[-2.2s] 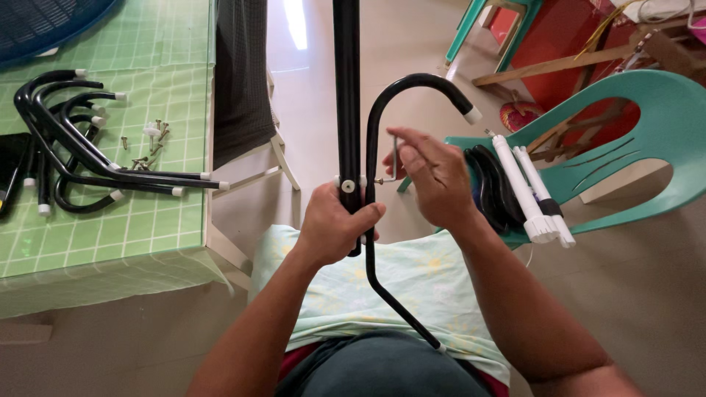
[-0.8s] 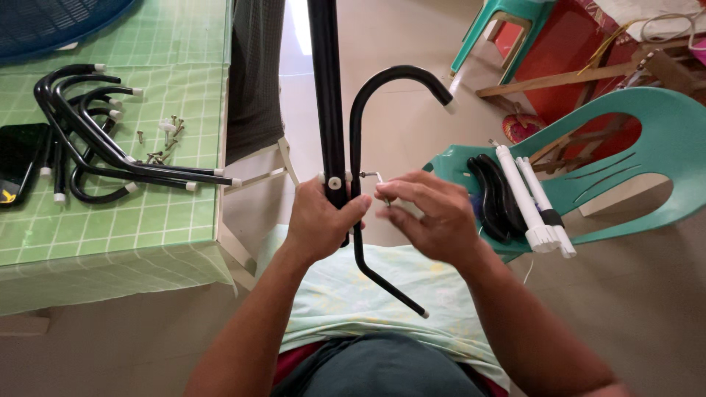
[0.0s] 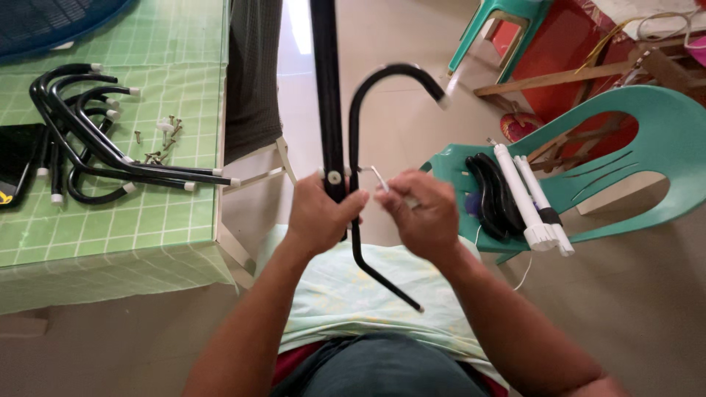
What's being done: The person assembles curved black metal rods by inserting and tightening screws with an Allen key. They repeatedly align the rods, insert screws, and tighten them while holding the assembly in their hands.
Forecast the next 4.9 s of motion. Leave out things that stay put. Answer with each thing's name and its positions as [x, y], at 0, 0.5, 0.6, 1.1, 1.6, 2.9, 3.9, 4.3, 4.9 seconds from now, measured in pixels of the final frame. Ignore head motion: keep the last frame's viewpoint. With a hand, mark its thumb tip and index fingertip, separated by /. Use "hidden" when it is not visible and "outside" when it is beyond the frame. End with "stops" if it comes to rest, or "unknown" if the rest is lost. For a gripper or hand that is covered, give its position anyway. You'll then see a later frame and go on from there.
thick straight black pole: [331, 119] [321, 118] [312, 115] [335, 120] [337, 121] [146, 133] [199, 129] [256, 122] [336, 111]
curved black hook rod with two white caps: [354, 173] [348, 174] [341, 167] [355, 182] [356, 177] [201, 179] [238, 177] [290, 150] [365, 149]
silver Allen key: [381, 180] [366, 172] [361, 175] [373, 171] [375, 157] hidden hidden hidden hidden
small metal screw: [360, 169] [353, 169] [346, 163] [360, 178] [359, 173] hidden hidden hidden hidden
small metal screw: hidden hidden hidden hidden hidden hidden hidden [330, 210] [381, 215]
left hand: [367, 191]/[357, 199] [362, 193]/[356, 197] [355, 184]/[348, 190] [366, 202]/[352, 208] [366, 198]/[355, 202] [180, 178]/[219, 184] [214, 173]/[226, 166] [294, 156]/[277, 145] [364, 155]/[354, 146]
right hand: [376, 192]/[381, 185] [373, 172]/[359, 177] [365, 202]/[359, 191] [373, 151]/[381, 142] [372, 188]/[383, 136] [250, 122]/[258, 132] [273, 135]/[274, 132] [339, 215]/[340, 210] [385, 210]/[387, 220]

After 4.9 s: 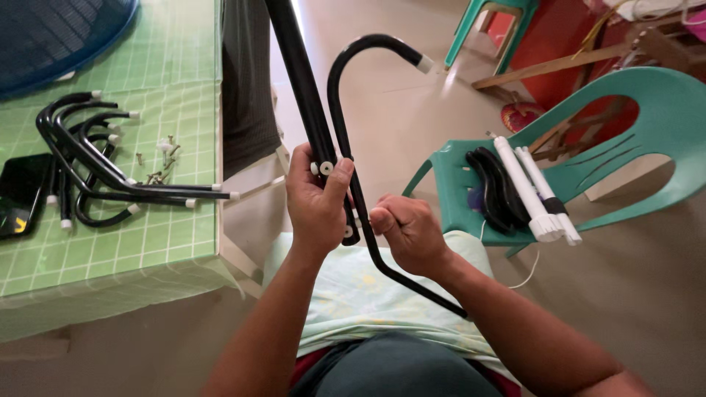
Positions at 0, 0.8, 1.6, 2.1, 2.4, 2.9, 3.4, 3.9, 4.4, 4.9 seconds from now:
thick straight black pole: [314, 121] [330, 123] [327, 129] [318, 130] [319, 131] [327, 131] [334, 132] [324, 126] [318, 123] [333, 129]
curved black hook rod with two white caps: [346, 156] [361, 156] [354, 156] [348, 150] [349, 149] [354, 149] [360, 153] [348, 150] [343, 141] [358, 153]
silver Allen key: hidden hidden hidden [395, 194] [391, 205] [385, 210] [388, 217] [377, 210] [373, 210] [383, 201]
small metal screw: [370, 219] [380, 219] [372, 219] [370, 214] [371, 212] [374, 212] [376, 219] [361, 207] [358, 200] [368, 215]
left hand: [346, 162]/[336, 153] [363, 160]/[350, 149] [357, 164]/[342, 149] [352, 157]/[337, 145] [351, 155]/[336, 141] [362, 158]/[344, 145] [367, 160]/[348, 150] [354, 158]/[334, 144] [349, 150]/[328, 137] [362, 162]/[345, 147]
right hand: [372, 214]/[377, 223] [391, 223]/[387, 213] [376, 209]/[385, 225] [392, 196]/[396, 202] [391, 208]/[384, 207] [386, 216]/[377, 209] [384, 216]/[379, 210] [382, 227]/[384, 214] [381, 223]/[376, 232] [377, 182]/[389, 181]

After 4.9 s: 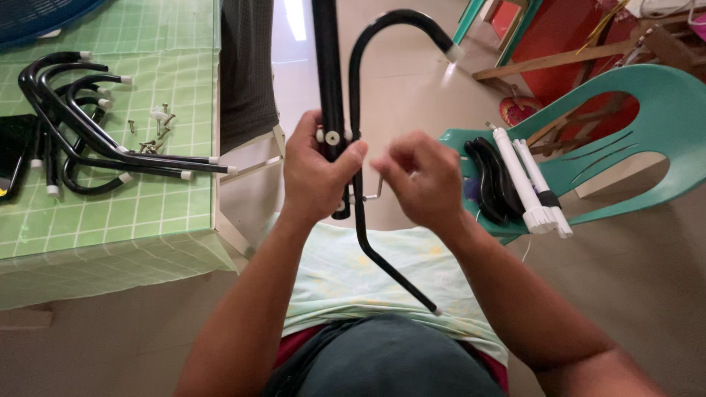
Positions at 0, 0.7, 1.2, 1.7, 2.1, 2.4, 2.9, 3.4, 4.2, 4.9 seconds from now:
thick straight black pole: [332, 108] [313, 106] [312, 106] [313, 109] [258, 117] [187, 134] [28, 156] outside [169, 107] [263, 91]
curved black hook rod with two white caps: [356, 135] [338, 128] [338, 125] [338, 138] [288, 152] [227, 171] [95, 217] [92, 233] [217, 175] [295, 144]
curved black hook rod with one white cap: [71, 121] [71, 121] [71, 121] [71, 121] [71, 121] [71, 121] [74, 134] [78, 146] [282, 129] [312, 140]
silver Allen key: [379, 185] [369, 200] [362, 188] [359, 200] [315, 207] hidden hidden hidden hidden hidden
small metal screw: [364, 198] [352, 191] [351, 190] [352, 199] [306, 211] hidden hidden hidden hidden hidden
left hand: [361, 144]/[343, 127] [345, 135]/[326, 119] [344, 134]/[323, 118] [346, 145]/[325, 127] [294, 159]/[276, 144] [234, 186]/[215, 166] [106, 221]/[55, 177] [100, 229]/[59, 192] [264, 190]/[214, 136] [345, 169]/[305, 120]
right hand: [374, 165]/[387, 165] [362, 217]/[378, 209] [363, 197]/[361, 181] [359, 195]/[369, 224] [321, 207]/[324, 226] [294, 193]/[285, 195] [153, 190]/[163, 172] [144, 167]/[154, 159] [339, 248]/[329, 225] [361, 250]/[344, 223]

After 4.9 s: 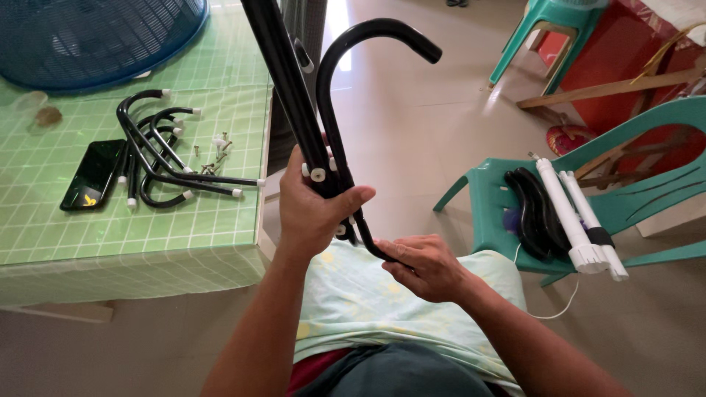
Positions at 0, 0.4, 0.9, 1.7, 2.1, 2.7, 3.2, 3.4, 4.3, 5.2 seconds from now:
thick straight black pole: [301, 119] [294, 127] [257, 138] [126, 154] [139, 150] [242, 129] [323, 117] [335, 111] [367, 123] [365, 132]
curved black hook rod with two white caps: [327, 165] [319, 170] [287, 174] [197, 207] [200, 199] [276, 174] hidden hidden hidden [369, 191]
curved black hook rod with one white cap: [341, 163] [333, 166] [289, 172] [179, 195] [177, 182] [271, 172] [352, 176] [370, 177] [391, 181] [380, 185]
small metal screw: hidden hidden hidden hidden [239, 152] [294, 174] [363, 178] hidden hidden hidden
left hand: [370, 190]/[337, 144] [363, 189]/[330, 145] [321, 188]/[295, 160] [237, 216]/[212, 206] [240, 205]/[218, 196] [313, 192]/[286, 171] [375, 199]/[347, 168] [389, 201]/[361, 169] [404, 213]/[379, 170] [395, 222]/[382, 181]
right hand: [385, 266]/[370, 240] [382, 270]/[368, 245] [363, 268]/[346, 244] [242, 149]/[238, 138] [241, 149]/[247, 146] [304, 178]/[304, 167] [367, 178]/[371, 178] [378, 175]/[387, 186] [400, 177]/[406, 188] [389, 184]/[402, 189]

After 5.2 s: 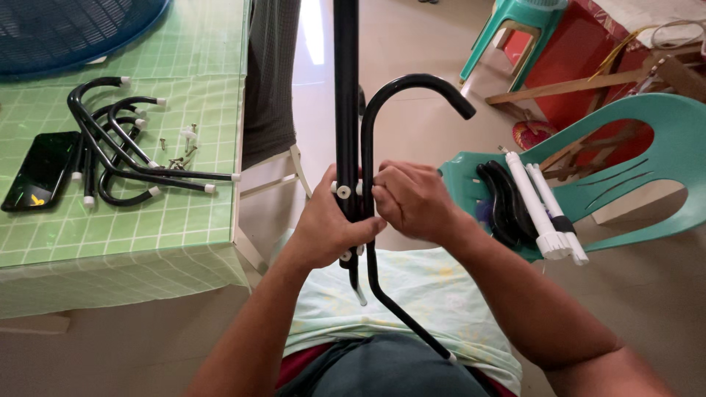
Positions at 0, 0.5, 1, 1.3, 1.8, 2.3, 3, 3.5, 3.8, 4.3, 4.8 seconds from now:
thick straight black pole: [347, 132] [248, 137] [102, 152] [114, 150] [160, 141] [302, 117] [394, 115] [416, 122] [417, 123] [420, 125] [414, 125]
curved black hook rod with two white caps: [353, 193] [278, 184] [168, 202] [167, 189] [203, 179] hidden hidden hidden hidden hidden hidden
curved black hook rod with one white cap: [367, 189] [293, 187] [176, 193] [176, 181] [214, 169] [338, 157] [421, 163] [438, 170] [439, 170] [441, 176] [433, 175]
silver Allen key: hidden hidden hidden hidden hidden hidden hidden hidden [448, 228] [443, 232] [435, 240]
small metal screw: hidden [301, 184] [269, 176] [250, 171] [219, 163] [346, 153] [430, 162] [448, 170] [451, 169] [450, 174] [444, 174]
small metal screw: hidden hidden hidden hidden hidden [360, 212] [422, 223] [434, 225] [442, 227] hidden hidden
left hand: [381, 224]/[366, 182] [312, 208]/[292, 179] [205, 207]/[178, 182] [205, 193]/[182, 181] [235, 179]/[211, 162] [351, 172]/[328, 143] [431, 182]/[412, 147] [447, 191]/[427, 148] [447, 191]/[425, 149] [448, 198]/[429, 157] [441, 195]/[422, 156]
right hand: [374, 185]/[386, 190] [308, 162]/[322, 177] [214, 163]/[207, 153] [216, 164]/[214, 160] [277, 199]/[278, 192] [366, 213]/[370, 204] [425, 222]/[434, 222] [439, 217]/[442, 224] [477, 233]/[444, 217] [460, 231]/[444, 240] [432, 220]/[433, 232]

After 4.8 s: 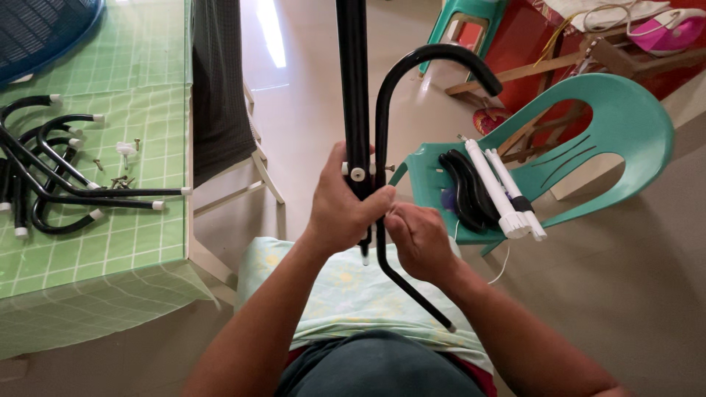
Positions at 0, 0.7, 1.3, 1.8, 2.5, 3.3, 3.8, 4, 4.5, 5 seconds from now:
thick straight black pole: [356, 121] [314, 126] [326, 129] [347, 131] [331, 130] [342, 128] [351, 126] [347, 125] [335, 122] [320, 123]
curved black hook rod with one white cap: [381, 170] [344, 178] [355, 182] [368, 184] [359, 182] [366, 184] [373, 186] [370, 183] [357, 177] [347, 173]
silver Allen key: [396, 234] [396, 240] [383, 197] [385, 190] [389, 181] [386, 182] [405, 164] [392, 181] [384, 186] [371, 171]
small metal screw: [390, 168] [353, 176] [362, 178] [377, 183] [368, 180] [374, 183] [381, 186] [380, 182] [364, 177] [357, 170]
small metal screw: hidden [367, 227] [366, 230] [373, 232] [373, 236] [376, 240] [378, 245] [377, 241] [363, 227] [361, 224]
left hand: [389, 190]/[369, 152] [355, 194]/[335, 166] [369, 198]/[346, 172] [379, 198]/[357, 166] [374, 200]/[352, 172] [380, 203]/[360, 174] [386, 209]/[368, 178] [382, 205]/[363, 175] [370, 193]/[344, 164] [363, 190]/[336, 164]
right hand: [387, 215]/[390, 226] [385, 213]/[376, 219] [386, 196]/[408, 123] [381, 198]/[398, 131] [390, 188]/[392, 178] [389, 178]/[393, 176] [394, 186]/[395, 180] [391, 181]/[397, 174] [385, 208]/[387, 195] [380, 177]/[368, 172]

